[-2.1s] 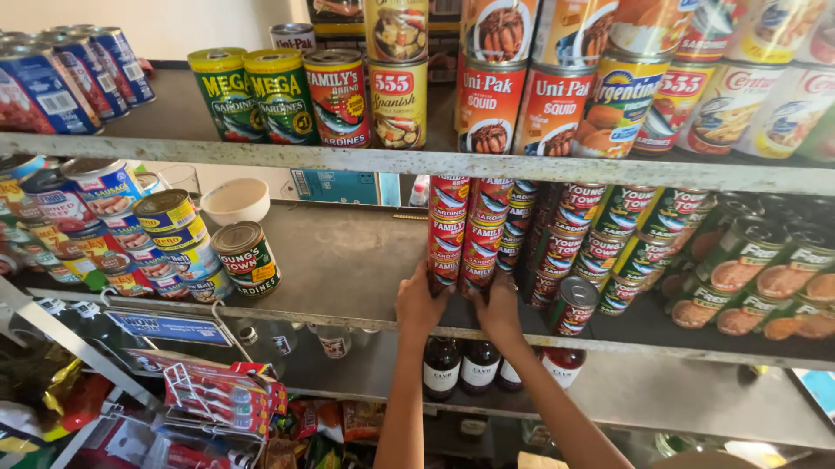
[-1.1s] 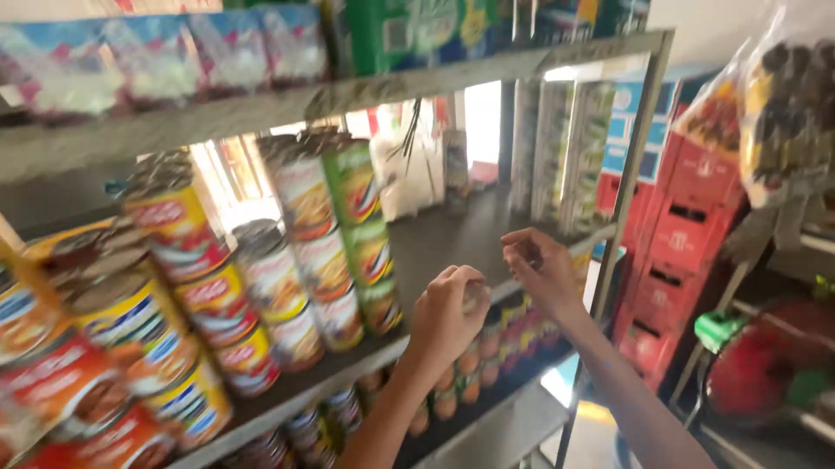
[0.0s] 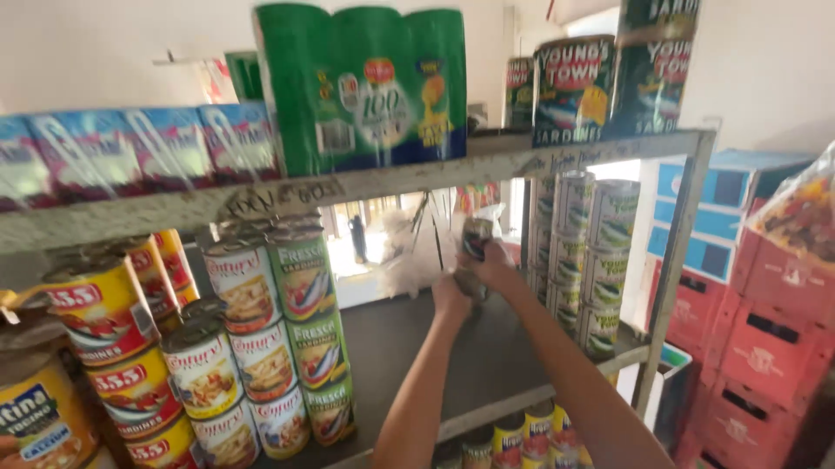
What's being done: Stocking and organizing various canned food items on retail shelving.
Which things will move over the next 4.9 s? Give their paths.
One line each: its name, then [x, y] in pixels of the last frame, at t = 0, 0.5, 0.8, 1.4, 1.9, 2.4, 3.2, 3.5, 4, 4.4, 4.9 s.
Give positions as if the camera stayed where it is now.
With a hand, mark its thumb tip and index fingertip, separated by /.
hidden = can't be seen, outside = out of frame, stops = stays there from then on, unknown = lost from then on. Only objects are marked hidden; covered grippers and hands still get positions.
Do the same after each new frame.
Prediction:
black Family's sardine can: [476, 240] [495, 304] [417, 457] outside outside outside outside outside outside stops
black Family's sardine can: [470, 283] [461, 353] outside outside outside outside outside outside outside stops
left hand: [479, 289]/[454, 269] [493, 372]/[451, 349] outside outside outside outside outside outside outside outside outside
right hand: [460, 256]/[480, 242] [487, 326]/[484, 302] outside/[432, 455] outside outside outside outside outside outside outside [372, 423]/[371, 408]

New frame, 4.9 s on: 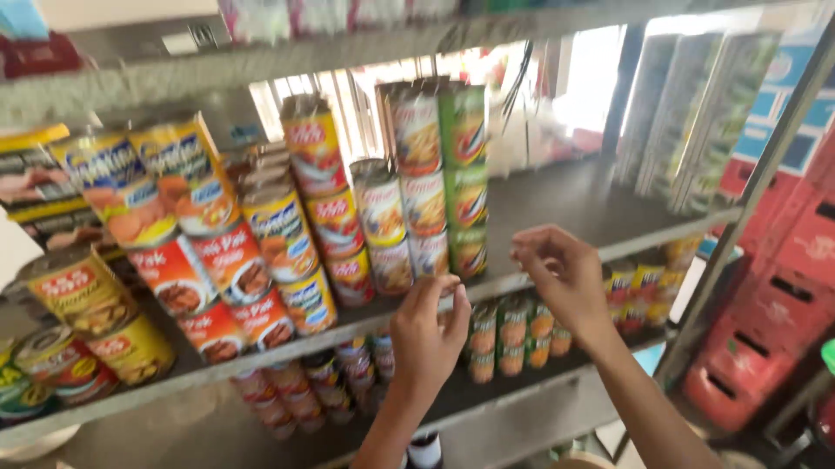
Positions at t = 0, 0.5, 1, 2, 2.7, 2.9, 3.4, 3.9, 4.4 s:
pair of green Fresco sardine cans: [467, 159] [459, 161] [477, 150] [372, 372] [236, 429] [238, 430] [240, 427] [250, 439] [250, 439]
green Fresco sardine can: [468, 250] [468, 250] [468, 250] [468, 250] [468, 250] [468, 250] [468, 250] [468, 250] [490, 238]
left hand: [460, 290]/[455, 285] [498, 184]/[475, 162] [507, 199]/[458, 176] [373, 435]/[331, 393] [225, 463]/[193, 451] [231, 462]/[197, 453] [234, 457]/[199, 447] [284, 441]/[260, 450] [476, 276]/[470, 263]
right hand: [522, 250]/[517, 242] [463, 149]/[478, 124] [487, 152]/[498, 131] [357, 410]/[363, 362] [212, 458]/[222, 416] [207, 462]/[221, 412] [206, 461]/[231, 416] [299, 415]/[318, 418] [486, 253]/[512, 215]

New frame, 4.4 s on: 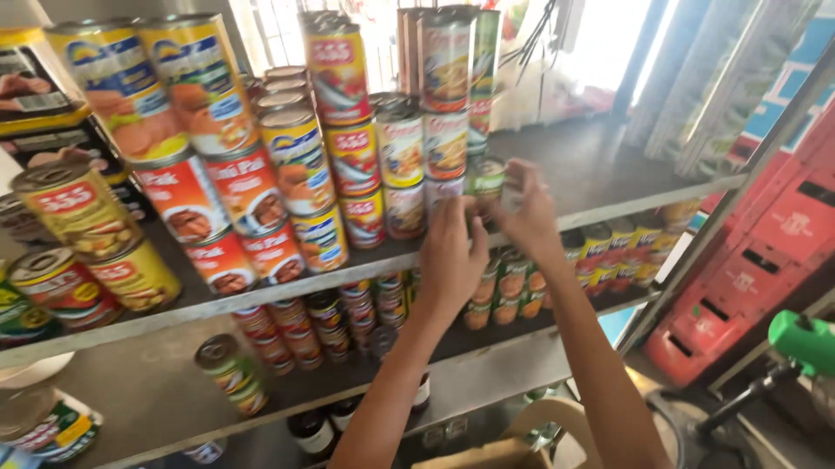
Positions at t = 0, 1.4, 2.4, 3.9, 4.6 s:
pair of green Fresco sardine cans: [234, 374] [234, 374] [220, 383] [229, 311] hidden
green Fresco sardine can: [485, 186] [207, 346] [219, 333] [238, 287] hidden
left hand: [476, 222]/[471, 208] [180, 388]/[142, 368] [213, 395]/[179, 375] [213, 319]/[200, 311] [253, 395]/[248, 370]
right hand: [484, 200]/[514, 161] [190, 382]/[197, 336] [218, 391]/[214, 356] [210, 338]/[205, 337] [208, 419]/[206, 386]

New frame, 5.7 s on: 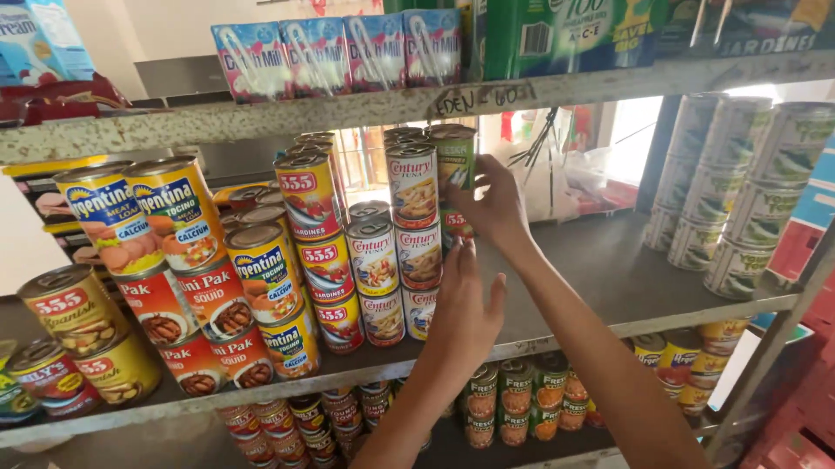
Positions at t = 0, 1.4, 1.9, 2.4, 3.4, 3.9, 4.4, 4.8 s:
green Fresco sardine can: [454, 159] outside outside outside stops
green 555 sardine can: [457, 224] hidden hidden [464, 223] [339, 446] [252, 458] [253, 454] [260, 457]
left hand: [498, 276]/[466, 239] outside [270, 461]/[262, 431] [524, 303]/[476, 253] outside/[299, 433] outside/[230, 448] outside/[216, 454] [353, 437]/[348, 412]
right hand: [445, 193]/[460, 167] outside [363, 432]/[360, 416] [468, 251]/[491, 219] outside/[364, 434] outside/[264, 442] outside/[270, 457] [435, 378]/[432, 371]

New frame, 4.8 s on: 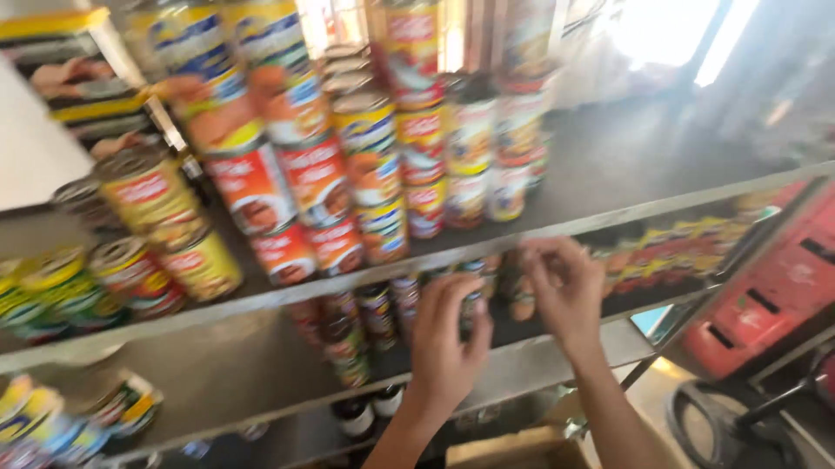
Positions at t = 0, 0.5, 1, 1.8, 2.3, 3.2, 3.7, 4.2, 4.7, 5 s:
green Fresco sardine can: [352, 369] [352, 369] [352, 369] [352, 369] [349, 366] [277, 345] [282, 335] [288, 326] [295, 319] [300, 330]
green 555 sardine can: [342, 335] [342, 335] [342, 335] [342, 335] [340, 343] [265, 318] [271, 303] [279, 295] [288, 291] [293, 310]
green 555 sardine can: hidden [542, 151] [596, 206] [328, 336] [333, 306] [243, 293] [249, 285] [255, 282] [265, 280] hidden
left hand: [477, 306]/[472, 284] [607, 170]/[543, 152] [581, 246]/[547, 191] [335, 360]/[306, 333] [349, 381]/[318, 362] [268, 365]/[247, 353] [259, 357]/[240, 342] [264, 357]/[249, 345] [267, 353]/[255, 336] [281, 391]/[280, 382]
right hand: [531, 255]/[526, 249] [528, 169]/[539, 135] [585, 242]/[612, 170] [325, 357]/[339, 328] [348, 382]/[352, 349] [269, 386]/[279, 355] [264, 373]/[268, 352] [267, 364]/[276, 343] [270, 364]/[279, 341] [305, 413]/[303, 399]

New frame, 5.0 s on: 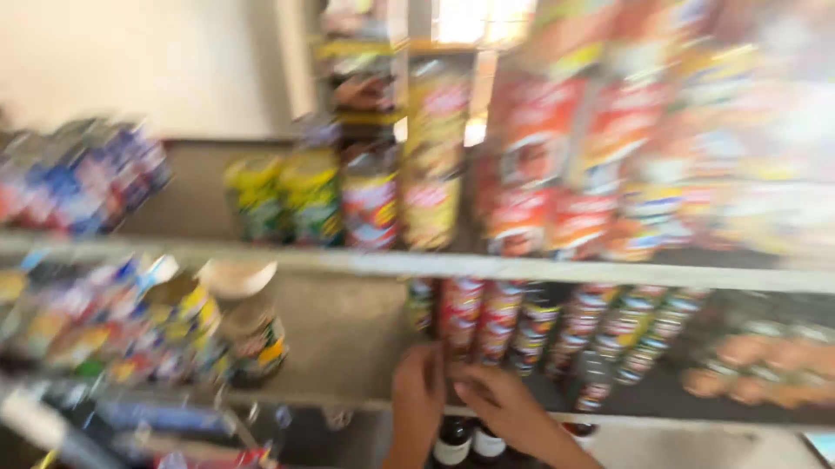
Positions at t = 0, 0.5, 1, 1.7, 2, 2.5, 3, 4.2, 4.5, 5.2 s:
green sardine can: hidden hidden outside outside outside outside [725, 314] [569, 352] stops
green sardine can: hidden hidden outside outside outside outside [698, 365] [563, 344] stops
green sardine can: hidden hidden outside outside outside outside [641, 362] [487, 360] [461, 357] [482, 351]
left hand: [438, 359]/[437, 349] outside outside outside outside outside [648, 359]/[615, 328] [504, 375]/[476, 339] [476, 369]/[451, 342] [542, 370]/[509, 332]
right hand: [459, 391]/[454, 376] outside outside outside outside outside [690, 354]/[693, 339] [507, 392]/[512, 340] [491, 399]/[482, 347] [556, 385]/[547, 360]

